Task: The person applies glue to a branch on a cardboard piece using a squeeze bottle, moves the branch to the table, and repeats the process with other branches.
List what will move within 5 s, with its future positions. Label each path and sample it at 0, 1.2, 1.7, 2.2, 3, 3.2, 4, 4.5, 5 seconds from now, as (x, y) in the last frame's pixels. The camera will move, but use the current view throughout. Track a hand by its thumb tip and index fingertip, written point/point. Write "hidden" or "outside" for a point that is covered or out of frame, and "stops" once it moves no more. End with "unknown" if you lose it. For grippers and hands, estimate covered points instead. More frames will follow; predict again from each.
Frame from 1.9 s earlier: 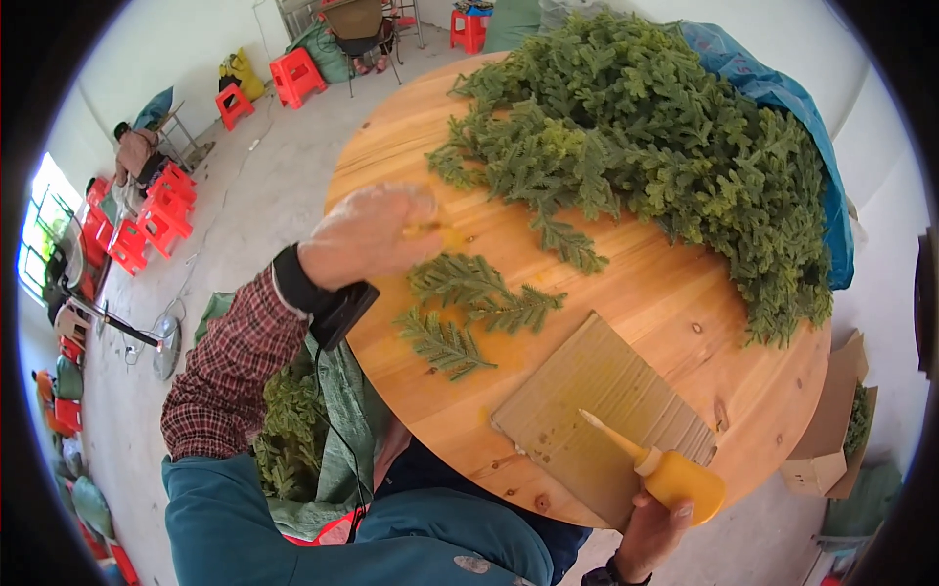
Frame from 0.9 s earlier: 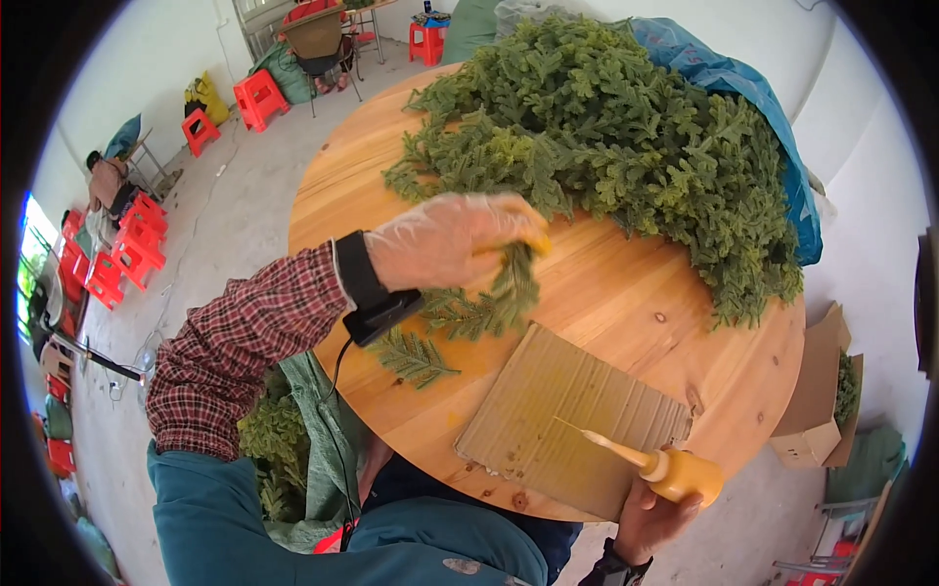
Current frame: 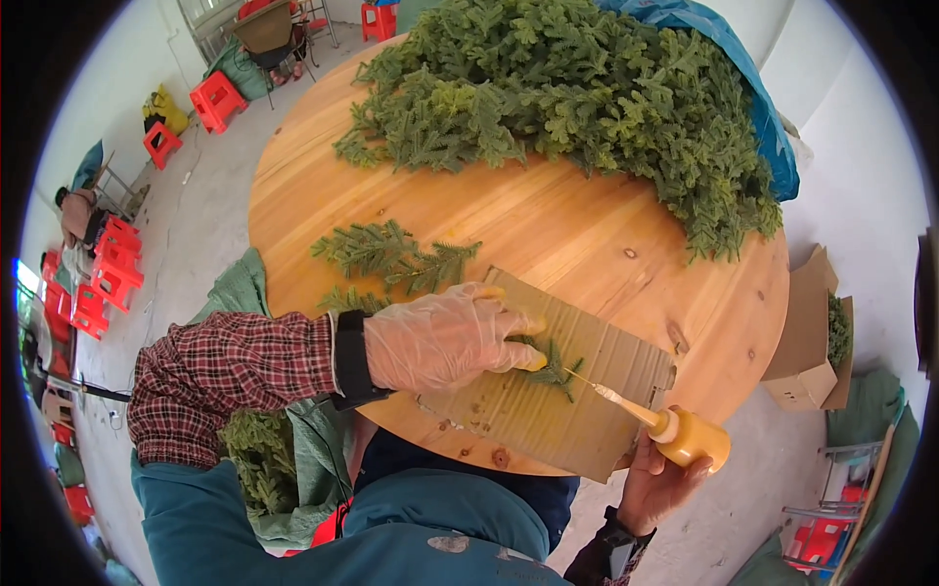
yellow squeeze glue bottle: (688, 438) (665, 406) (673, 409) (677, 409) (697, 450) (699, 465) (695, 478) (684, 470) (684, 498)
green artificial fir sprig: (546, 366) (527, 359) stops
left hand: (494, 364)/(537, 341) (471, 431)/(500, 385) (472, 432)/(503, 382) (472, 437)/(504, 383) (467, 434)/(501, 380) (470, 425)/(501, 378) (491, 424)/(525, 378) unknown
right hand: (711, 465)/(695, 416) (669, 433)/(679, 378) (674, 431)/(689, 380) (667, 430)/(686, 381) (690, 473)/(720, 418) (692, 489)/(722, 432) (691, 504)/(714, 446) (680, 493)/(702, 439) (666, 519)/(704, 466)

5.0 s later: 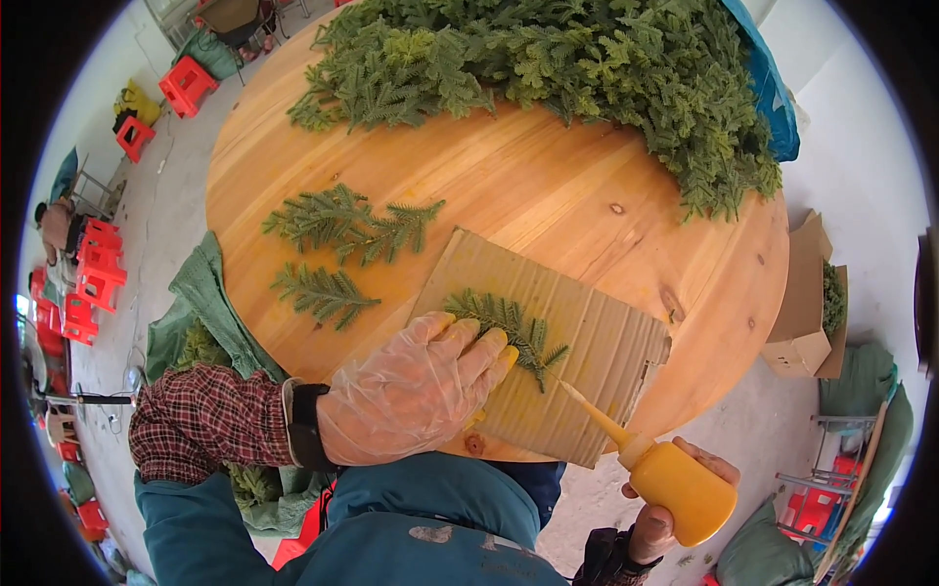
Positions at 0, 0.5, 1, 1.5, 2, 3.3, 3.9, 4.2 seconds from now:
yellow squeeze glue bottle: (679, 488) (711, 467) (692, 414) (670, 397) (675, 396) (678, 432) (625, 459) (618, 455)
green artificial fir sprig: (503, 328) (522, 339) (351, 255) stops
green artificial fir sprig: (311, 111) (311, 111) (311, 111) (311, 111) (294, 102) (491, 353) (497, 348) (497, 348)
left hand: (462, 403)/(496, 353) (479, 341)/(488, 310) (292, 242)/(287, 197) (288, 134)/(293, 111) (279, 124)/(285, 109) (425, 409)/(459, 348) (430, 393)/(462, 336) (430, 394)/(463, 338)
right hand: (659, 516)/(702, 449) (714, 499)/(725, 438) (707, 453)/(696, 398) (693, 426)/(677, 376) (691, 421)/(673, 376) (694, 463)/(689, 402) (589, 497)/(650, 426) (579, 495)/(649, 415)

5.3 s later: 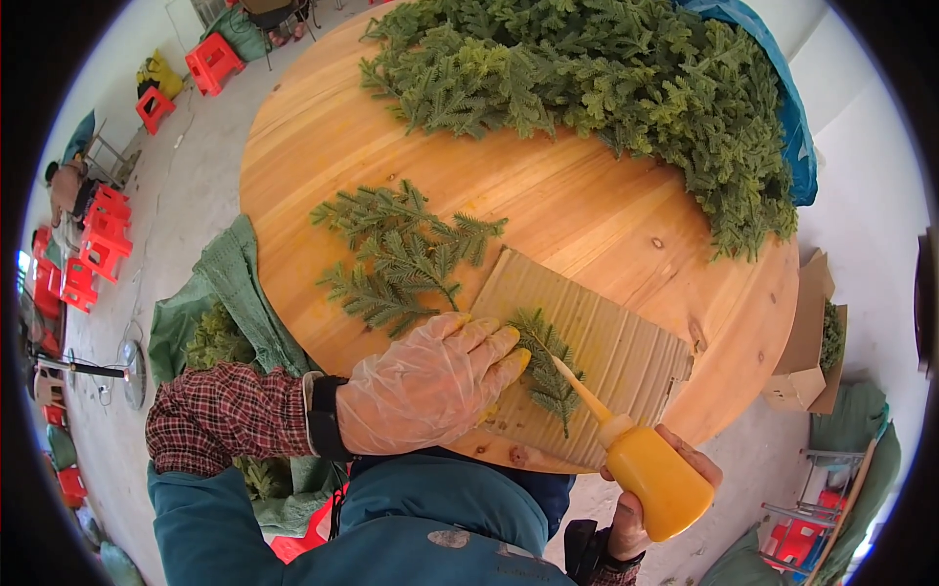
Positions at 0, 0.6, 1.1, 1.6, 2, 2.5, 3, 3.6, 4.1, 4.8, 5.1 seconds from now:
yellow squeeze glue bottle: (656, 478) (660, 504) (659, 525) (660, 546) (671, 550) (664, 531) (657, 526) (660, 550) (664, 541) (676, 547) (705, 499)
right hand: (620, 504)/(686, 445) (630, 527)/(693, 470) (629, 548)/(694, 489) (631, 552)/(685, 505) (636, 567)/(700, 522) (637, 557)/(698, 500) (628, 550)/(694, 495) (650, 532)/(676, 509) (627, 566)/(700, 510) (651, 579)/(699, 514) (704, 530)/(720, 476)

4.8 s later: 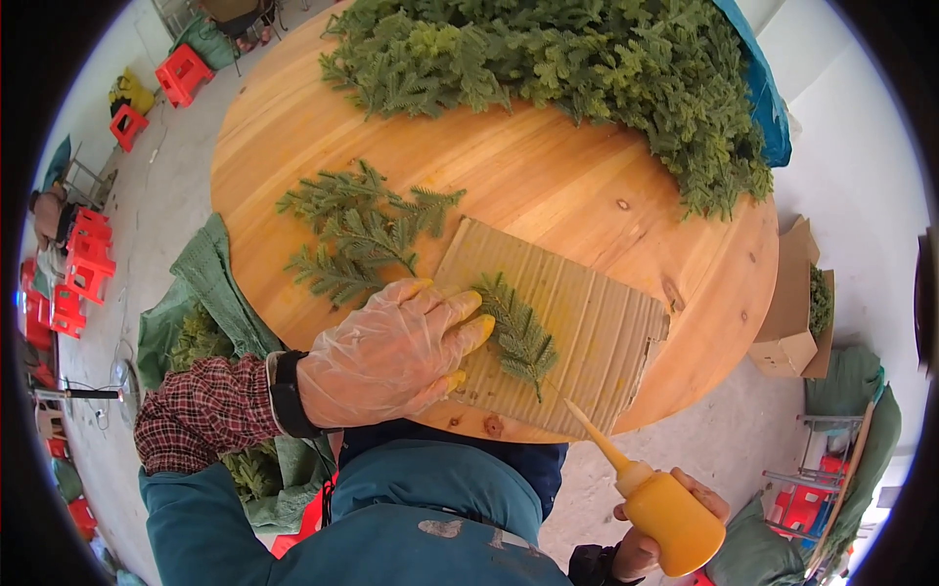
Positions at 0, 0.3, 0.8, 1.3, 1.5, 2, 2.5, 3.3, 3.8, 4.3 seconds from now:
yellow squeeze glue bottle: (671, 517) (697, 466) (679, 374) (678, 374) (712, 385) (702, 392) (688, 387) (696, 447) (657, 451) (663, 460)
green artificial fir sprig: (518, 333) (518, 333) (526, 360) (379, 220) stops
green artificial fir sprig: hidden hidden hidden hidden hidden (359, 76) (335, 68) (511, 360) (505, 347) (519, 349)
left hand: (442, 379)/(479, 324) (424, 358)/(452, 305) (489, 353)/(531, 312) (361, 234)/(371, 187) (347, 154)/(350, 140) (335, 93)/(332, 85) (310, 53)/(312, 54) (461, 390)/(501, 346) (459, 409)/(491, 371) (464, 405)/(501, 365)
right hand: (645, 552)/(692, 481) (698, 498)/(711, 441) (703, 405)/(694, 356) (690, 399)/(677, 357) (725, 413)/(713, 364) (718, 417)/(706, 373) (703, 417)/(695, 369) (708, 476)/(706, 422) (655, 488)/(677, 414) (651, 499)/(680, 422)

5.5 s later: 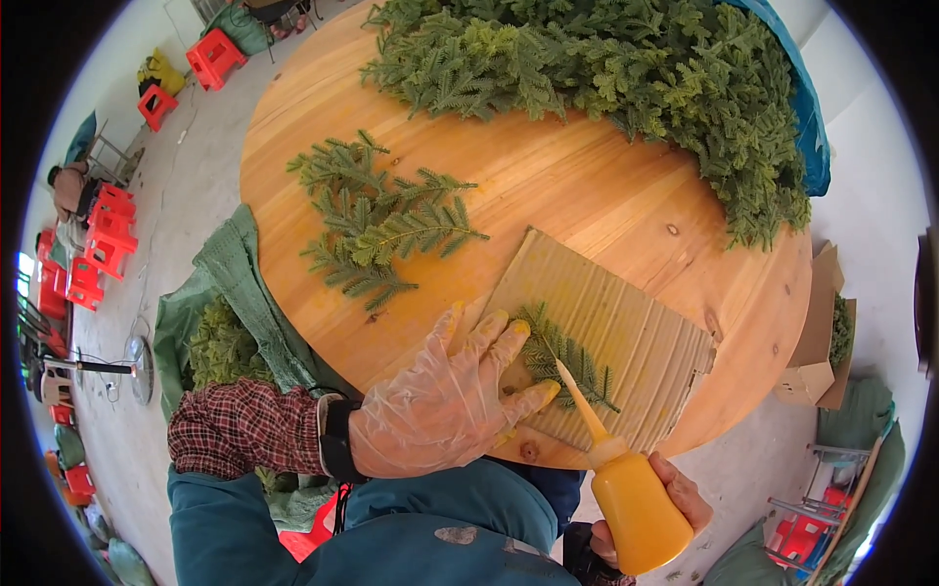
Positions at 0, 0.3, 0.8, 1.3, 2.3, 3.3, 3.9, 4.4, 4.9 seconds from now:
yellow squeeze glue bottle: (637, 505) (635, 500) (645, 508) (640, 501) (677, 527) (736, 491) (716, 433) (706, 423) (700, 423)
green artificial fir sprig: (563, 359) (563, 359) (563, 359) (563, 359) (563, 359) (549, 382) (418, 209) stops
right hand: (585, 534)/(679, 476) (577, 535)/(675, 474) (593, 533)/(683, 483) (580, 538)/(677, 477) (636, 554)/(713, 499) (743, 525)/(751, 471) (730, 467)/(722, 416) (713, 455)/(707, 414) (703, 456)/(700, 415)

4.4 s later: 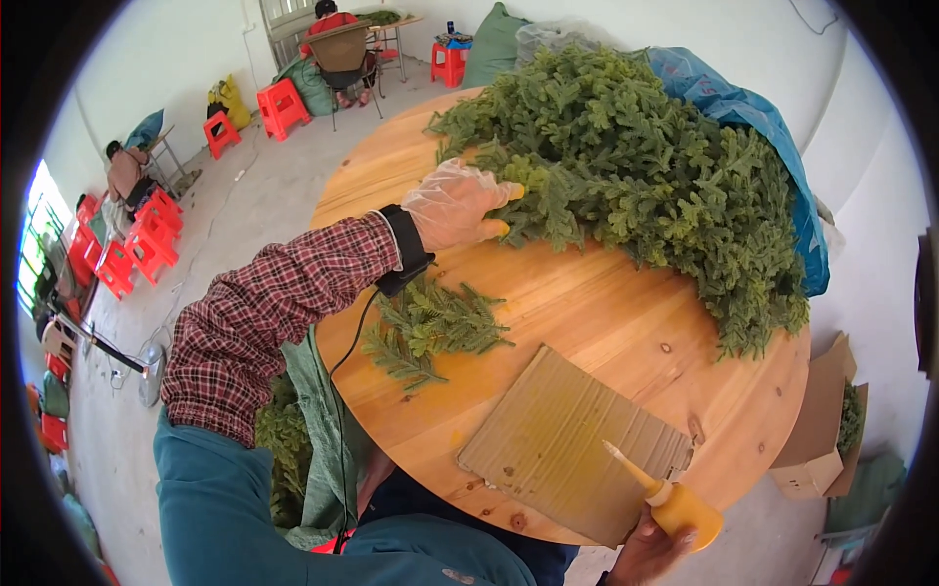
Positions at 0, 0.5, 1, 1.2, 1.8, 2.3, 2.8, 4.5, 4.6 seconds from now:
yellow squeeze glue bottle: (684, 513) (678, 512) (678, 514) (682, 517) (688, 519) (684, 518) (689, 513) (660, 555) (659, 553)
green artificial fir sprig: hidden hidden (506, 171) (538, 208) (572, 501) (575, 463) (558, 473) stops
left hand: (495, 216)/(507, 190) (493, 209)/(489, 189) (495, 172)/(508, 144) (508, 202)/(523, 173) (529, 533)/(566, 493) (521, 486)/(561, 454) (486, 477)/(519, 422) (511, 523)/(530, 495) (512, 523)/(531, 495)
right hand: (688, 540)/(686, 505) (679, 541)/(679, 506) (677, 541)/(680, 505) (689, 542)/(692, 503) (696, 545)/(702, 501) (692, 543)/(698, 502) (702, 538)/(702, 495) (638, 583)/(688, 523) (634, 583)/(687, 522)

